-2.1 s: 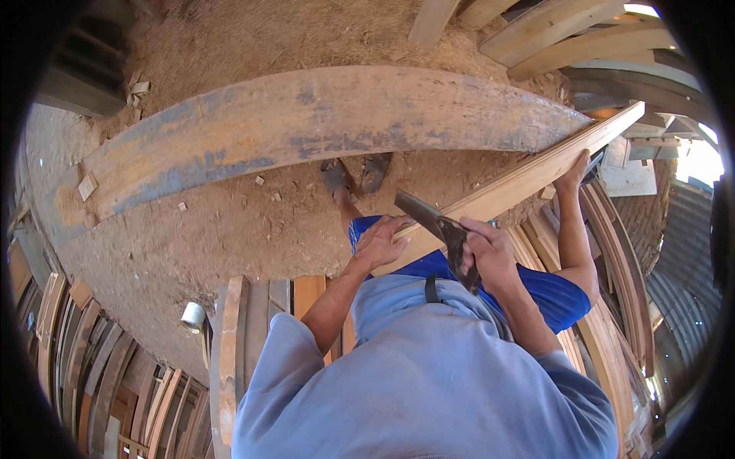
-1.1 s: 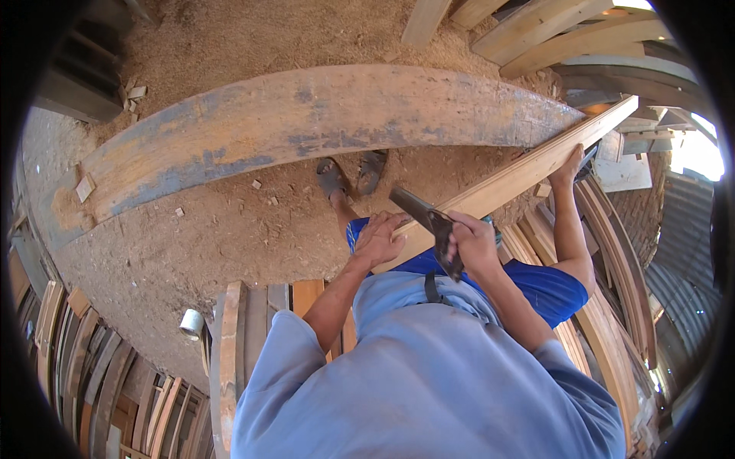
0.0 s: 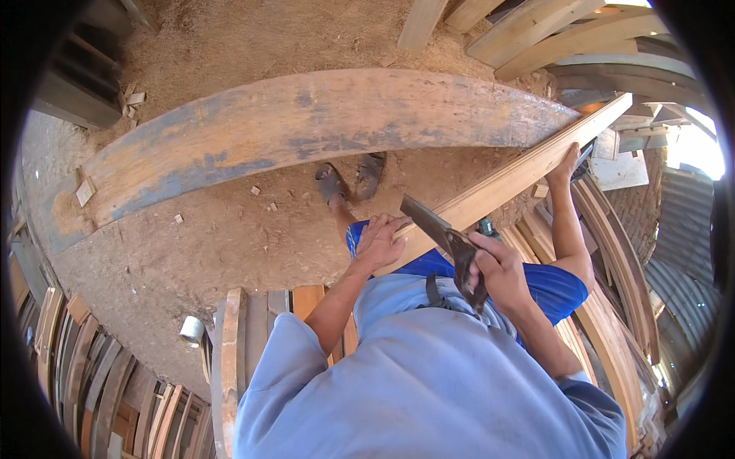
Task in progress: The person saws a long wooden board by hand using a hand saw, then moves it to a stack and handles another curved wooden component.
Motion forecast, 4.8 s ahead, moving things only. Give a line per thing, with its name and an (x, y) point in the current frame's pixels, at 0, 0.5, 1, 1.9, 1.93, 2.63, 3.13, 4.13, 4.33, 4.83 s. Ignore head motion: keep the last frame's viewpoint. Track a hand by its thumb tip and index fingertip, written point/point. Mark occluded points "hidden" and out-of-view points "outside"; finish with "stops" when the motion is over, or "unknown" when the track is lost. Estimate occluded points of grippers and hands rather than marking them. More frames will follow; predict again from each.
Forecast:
hand saw with dark handle: (451, 241) (453, 239) (457, 242) (455, 242) (458, 245) (433, 227) (433, 224) (419, 212) (449, 235) (448, 232)
right hand: (473, 245)/(459, 241) (477, 240)/(468, 228) (481, 248)/(469, 236) (478, 246)/(462, 249) (480, 246)/(463, 248) (456, 232)/(443, 231) (455, 226)/(441, 224) (441, 215)/(430, 211) (469, 232)/(456, 226) (470, 229)/(458, 229)

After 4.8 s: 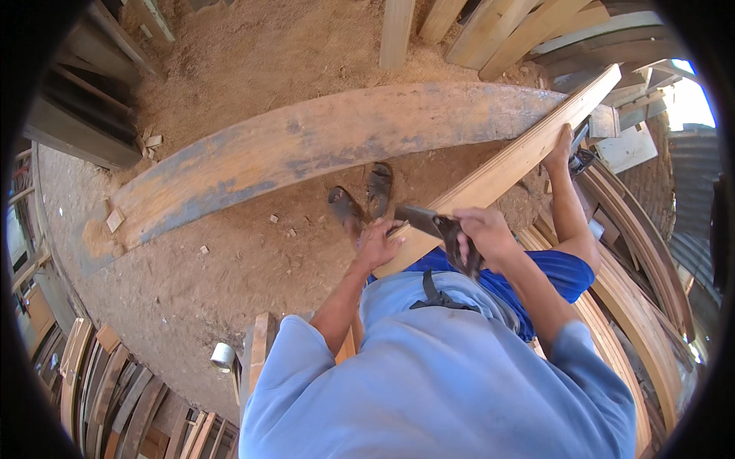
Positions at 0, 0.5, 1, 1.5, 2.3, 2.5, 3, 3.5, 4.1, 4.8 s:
hand saw with dark handle: (441, 227) (441, 241) (536, 217) (529, 201) (536, 122) (561, 119) (621, 154) (607, 159) (494, 220) (639, 217)
long pale wooden board with mortise slots: (503, 170) (507, 174) (506, 174) (479, 125) (464, 136) (486, 124) (516, 112) (453, 151) (389, 161) (409, 162)
left hand: (403, 239)/(401, 223) (406, 237)/(403, 222) (403, 242)/(395, 221) (328, 175)/(326, 154) (318, 194)/(322, 173) (305, 184)/(310, 165) (460, 137)/(447, 107) (370, 208)/(365, 184) (309, 215)/(303, 213) (340, 204)/(323, 201)
right hand: (461, 222)/(451, 224) (463, 251)/(451, 242) (556, 278)/(554, 248) (552, 263)/(551, 238) (563, 166)/(558, 144) (578, 160)/(573, 141) (620, 184)/(618, 170) (607, 197)/(605, 179) (466, 229)/(475, 226) (614, 245)/(614, 223)

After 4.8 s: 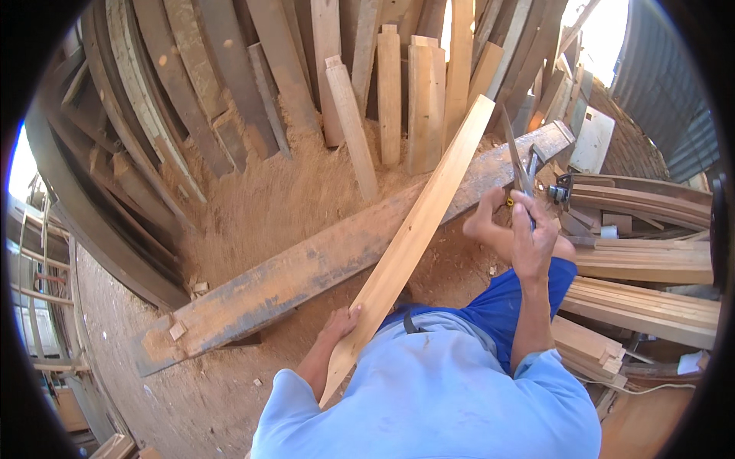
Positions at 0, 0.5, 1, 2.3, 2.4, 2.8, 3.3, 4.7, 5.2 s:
hand saw with dark handle: (520, 176) (430, 182) (405, 205) (407, 258) (408, 258) (408, 262) (403, 262) stops
long pale wooden board with mortise slots: (399, 262) (398, 288) (398, 290) (420, 293) stops
left hand: (357, 308)/(346, 313) (349, 347)/(349, 357) (383, 308)/(371, 311) (414, 308)/(406, 289) stops
right hand: (516, 207)/(510, 196) (464, 196)/(452, 192) (439, 211)/(432, 198) (422, 245)/(421, 242) (423, 245)/(422, 243) (421, 251)/(420, 250) (416, 251)/(414, 252) (424, 262)/(420, 261) (416, 259)/(414, 259)

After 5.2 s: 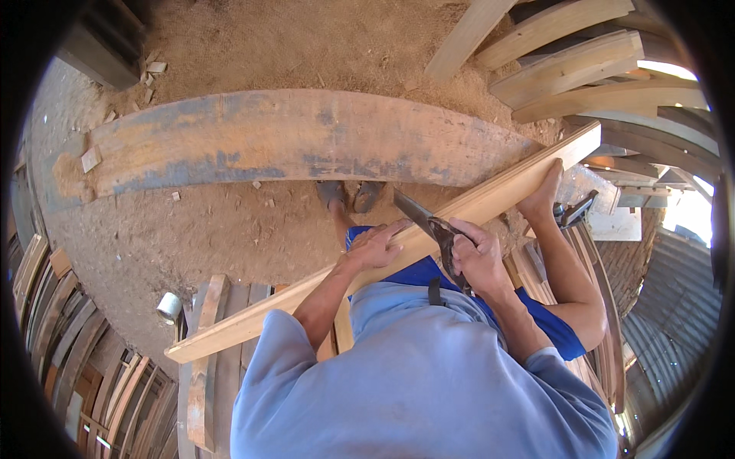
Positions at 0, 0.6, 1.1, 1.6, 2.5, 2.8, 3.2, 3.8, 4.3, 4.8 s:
hand saw with dark handle: (435, 227) (444, 232) (435, 224) (432, 220) (426, 214) (447, 235) (449, 234) (454, 243) (457, 241) (452, 237)
left hand: (400, 249)/(407, 220) (401, 248)/(409, 219) (403, 248)/(410, 219) (404, 248)/(414, 220) (406, 248)/(413, 217) (405, 244)/(394, 214) (383, 258)/(362, 244) stops
right hand: (457, 238)/(451, 225) (465, 241)/(457, 230) (459, 230)/(448, 221) (455, 224)/(447, 215) (447, 215)/(439, 208) (468, 240)/(456, 229) (472, 241)/(461, 229) (477, 252)/(466, 242) (479, 247)/(464, 240) (474, 244)/(465, 231)

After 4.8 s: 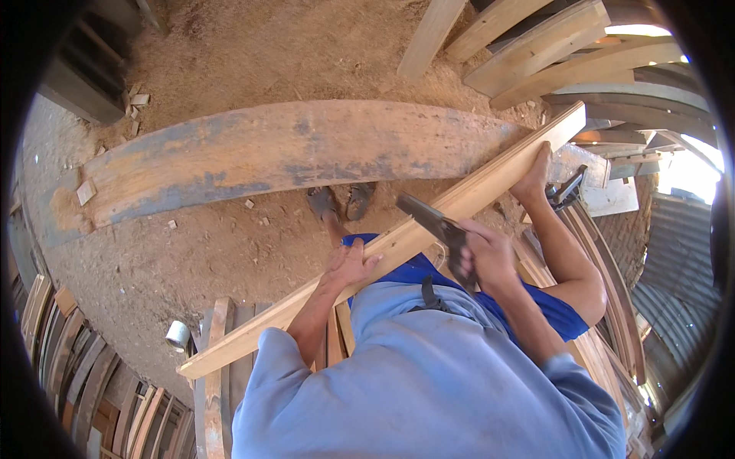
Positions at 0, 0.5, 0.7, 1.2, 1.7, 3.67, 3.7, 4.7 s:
hand saw with dark handle: (443, 228) (438, 221) (420, 209) (429, 218) (423, 209) (445, 242) (452, 248) (558, 213)
long pale wooden board with mortise slots: (409, 239) (405, 238) (405, 239) (406, 237) (406, 237) (402, 236) (403, 236) (393, 167)
left hand: (380, 258)/(358, 250) (379, 256)/(357, 248) (380, 256)/(357, 247) (378, 256)/(357, 247) (379, 253)/(356, 242) (378, 252)/(357, 240) (377, 251)/(356, 239) (303, 216)/(302, 183)
right hand: (466, 232)/(455, 222) (462, 220)/(451, 215) (434, 189)/(430, 196) (454, 224)/(444, 214) (443, 205)/(434, 208) (466, 255)/(455, 240) (475, 266)/(464, 250) (570, 263)/(567, 238)

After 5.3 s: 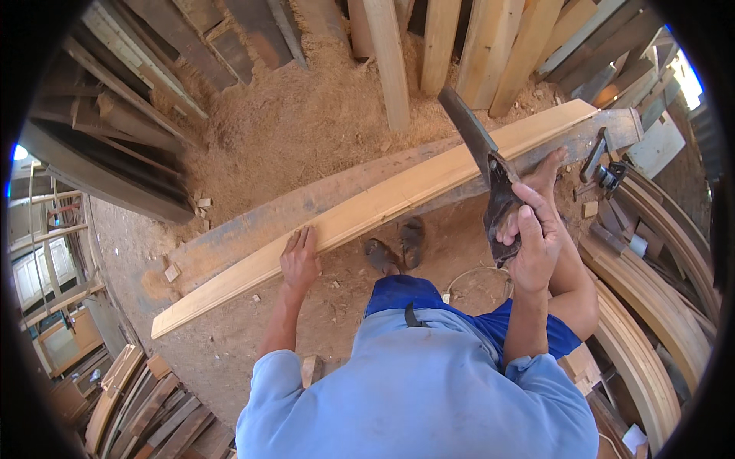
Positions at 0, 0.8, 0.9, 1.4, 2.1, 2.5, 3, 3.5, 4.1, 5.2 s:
hand saw with dark handle: (491, 164) (459, 105) (451, 108) (453, 125) (451, 80) (423, 40) (613, 34) (678, 285) (647, 209) (636, 203)
long pale wooden board with mortise slots: (385, 201) (378, 188) (382, 187) (384, 195) (288, 245) (164, 332) (66, 378) (474, 45) (431, 149) (424, 156)
left hand: (312, 254)/(311, 227) (303, 239)/(303, 219) (305, 234)/(305, 214) (295, 227)/(309, 225) (226, 301)/(216, 265) (100, 448)/(79, 424) unknown
right hand: (524, 206)/(515, 187) (449, 159)/(447, 134) (450, 160)/(446, 138) (455, 165)/(455, 156) (467, 126)/(454, 109) (479, 101)/(458, 77) (648, 141)/(640, 86) (690, 290)/(698, 275) (648, 242)/(646, 229) (639, 224)/(636, 214)

